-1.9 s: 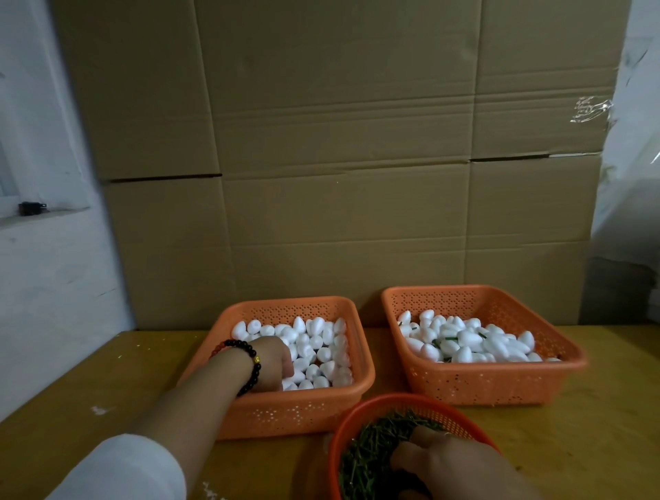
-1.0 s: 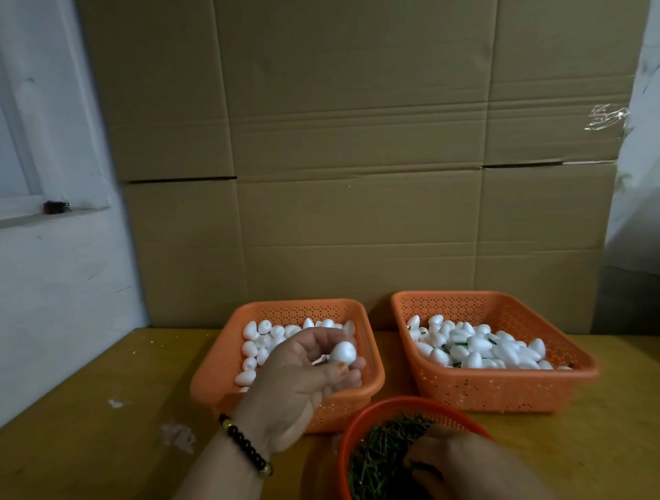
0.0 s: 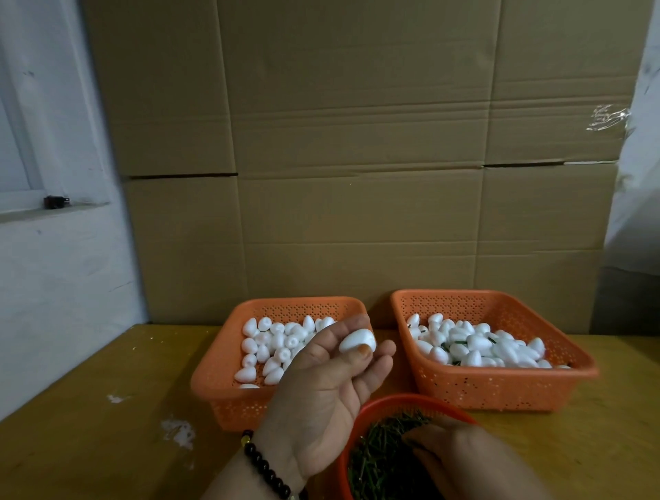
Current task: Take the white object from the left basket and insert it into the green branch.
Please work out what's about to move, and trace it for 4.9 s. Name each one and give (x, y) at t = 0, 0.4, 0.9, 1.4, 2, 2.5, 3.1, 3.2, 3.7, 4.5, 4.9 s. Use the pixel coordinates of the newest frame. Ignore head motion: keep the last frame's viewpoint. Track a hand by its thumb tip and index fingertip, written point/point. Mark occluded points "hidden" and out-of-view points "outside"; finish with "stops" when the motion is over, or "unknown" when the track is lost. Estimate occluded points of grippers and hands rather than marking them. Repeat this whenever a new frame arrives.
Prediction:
white foam bud: (358, 341) (363, 346) (381, 348) (387, 351) (377, 351) (392, 367) (405, 376) (407, 376) (410, 378) (407, 374) (405, 376)
left hand: (377, 356)/(379, 324) (382, 370)/(377, 335) (384, 356)/(390, 323) (385, 358)/(396, 338) (378, 350)/(404, 351) (400, 374)/(409, 361) (415, 390)/(415, 366) (418, 391)/(416, 368) (423, 397)/(420, 371) (414, 390)/(415, 361) (410, 388)/(424, 363)
right hand: (399, 438)/(382, 411) (401, 436)/(380, 398) (405, 432)/(377, 402) (415, 442)/(378, 409) (429, 411)/(418, 401) (433, 395)/(437, 376) (437, 401)/(435, 383) (436, 402)/(434, 395) (436, 400)/(433, 391) (428, 410)/(432, 364) (430, 415)/(435, 358)

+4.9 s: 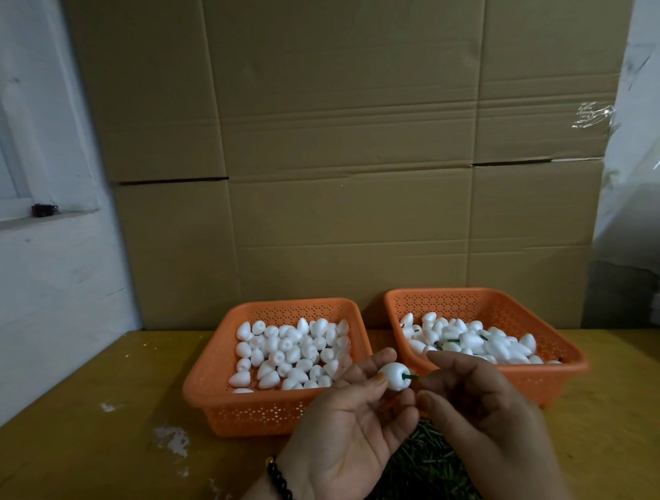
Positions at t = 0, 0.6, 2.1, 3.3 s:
white foam bud: (395, 376) (380, 368) (403, 389) hidden
short green stem: (410, 376) (389, 344) (402, 378) hidden
left hand: (400, 388)/(414, 363) (389, 369)/(409, 371) (423, 417)/(399, 389) (399, 408)/(387, 368)
right hand: (420, 415)/(424, 358) (413, 410)/(418, 371) (402, 420)/(409, 392) (460, 338)/(457, 322)

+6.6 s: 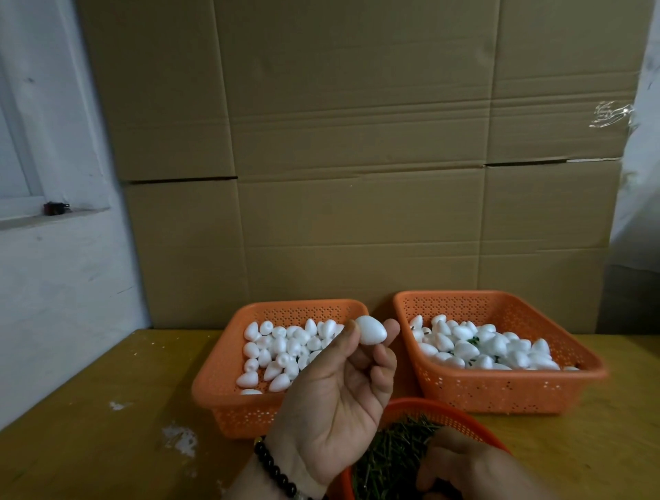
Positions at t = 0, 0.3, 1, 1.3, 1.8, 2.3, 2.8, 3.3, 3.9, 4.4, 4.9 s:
white foam bud: hidden hidden (382, 355) (390, 364) (395, 360) (400, 365) (404, 367) (402, 365) (403, 368) (428, 364) hidden
short green stem: hidden hidden hidden hidden (418, 361) (419, 369) (420, 372) (419, 368) (414, 352) (437, 354) hidden

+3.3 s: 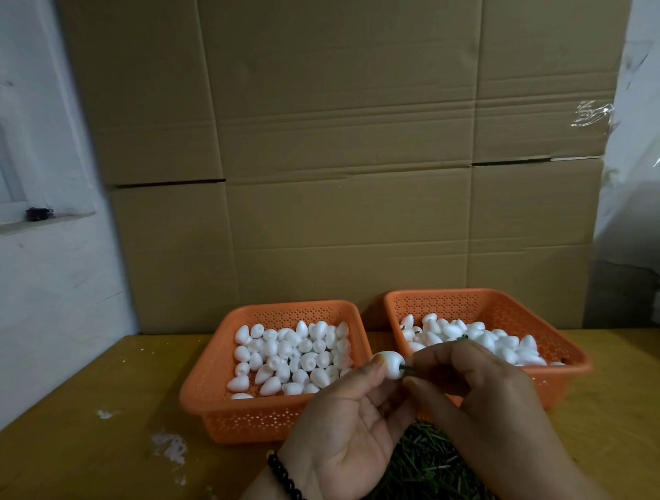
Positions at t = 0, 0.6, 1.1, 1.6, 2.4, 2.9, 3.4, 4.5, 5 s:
white foam bud: (390, 365) (390, 368) (416, 363) hidden hidden hidden hidden hidden hidden
short green stem: (406, 367) (401, 352) (424, 353) hidden hidden hidden hidden hidden hidden
left hand: (398, 373)/(416, 366) (400, 373)/(430, 373) (395, 365)/(424, 376) (369, 359)/(370, 347) (312, 333)/(308, 324) (316, 378)/(336, 363) (324, 366)/(335, 354) (344, 344)/(351, 310) (350, 342)/(347, 304)
right hand: (406, 393)/(408, 370) (401, 398)/(406, 352) (405, 385)/(413, 371) (494, 348)/(497, 335) unknown

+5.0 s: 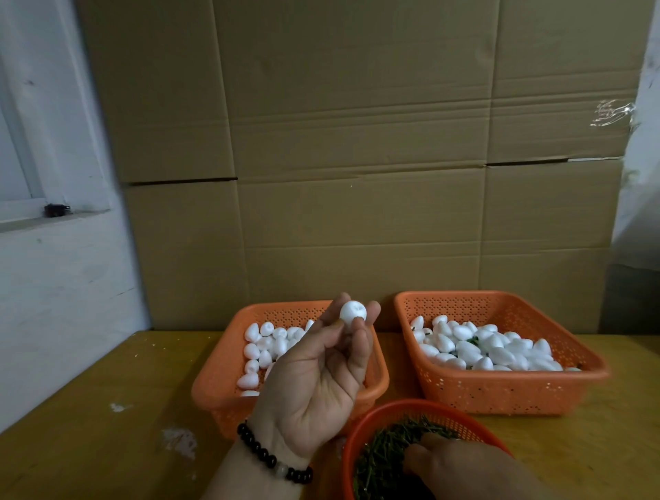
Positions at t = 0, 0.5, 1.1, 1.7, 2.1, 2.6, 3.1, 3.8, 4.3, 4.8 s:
white foam bud: (353, 313) hidden hidden (375, 347) (382, 352) (398, 361) (407, 365) (409, 366) (419, 372) (470, 347)
short green stem: hidden hidden hidden hidden (426, 362) (426, 367) (429, 372) (430, 371) (434, 372) (477, 342)

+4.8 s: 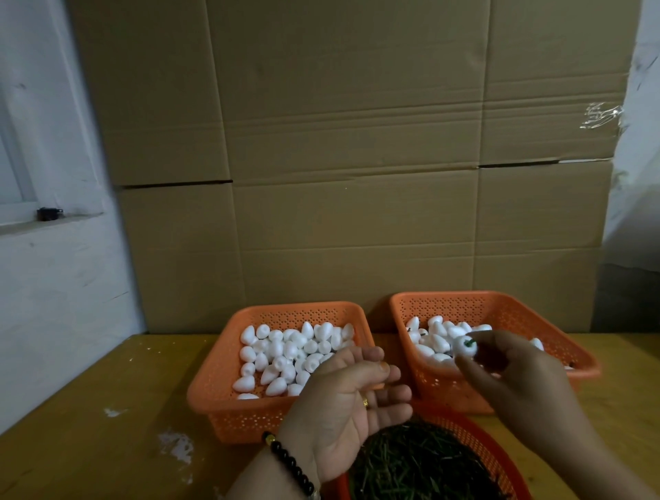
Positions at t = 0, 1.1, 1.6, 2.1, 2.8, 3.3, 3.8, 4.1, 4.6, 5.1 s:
white foam bud: hidden hidden hidden hidden hidden hidden hidden hidden (376, 347) (398, 353)

